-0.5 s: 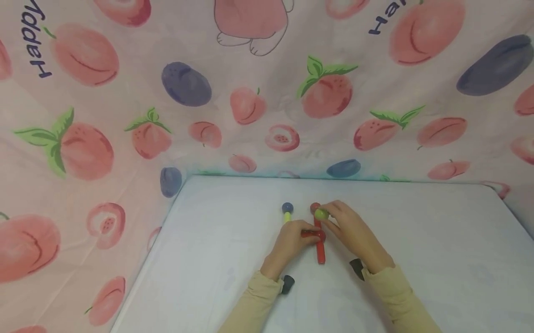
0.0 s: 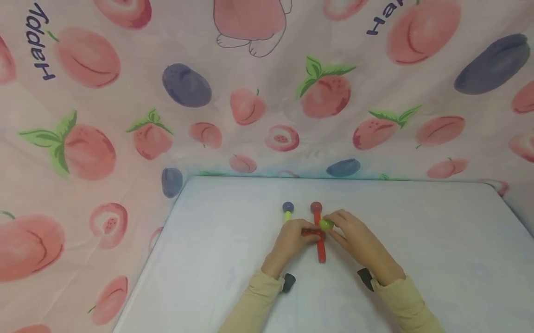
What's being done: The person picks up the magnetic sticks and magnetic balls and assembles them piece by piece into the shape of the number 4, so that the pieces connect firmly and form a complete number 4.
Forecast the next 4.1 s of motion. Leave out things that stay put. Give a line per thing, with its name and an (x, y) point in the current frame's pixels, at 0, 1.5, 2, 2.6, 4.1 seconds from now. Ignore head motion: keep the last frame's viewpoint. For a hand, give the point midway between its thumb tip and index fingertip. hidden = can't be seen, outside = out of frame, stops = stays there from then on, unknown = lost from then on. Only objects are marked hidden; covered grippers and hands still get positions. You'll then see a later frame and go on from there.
green magnetic ball: (326, 224) (328, 261) (328, 268) (326, 267) (323, 268)
right hand: (326, 228) (328, 264) stops

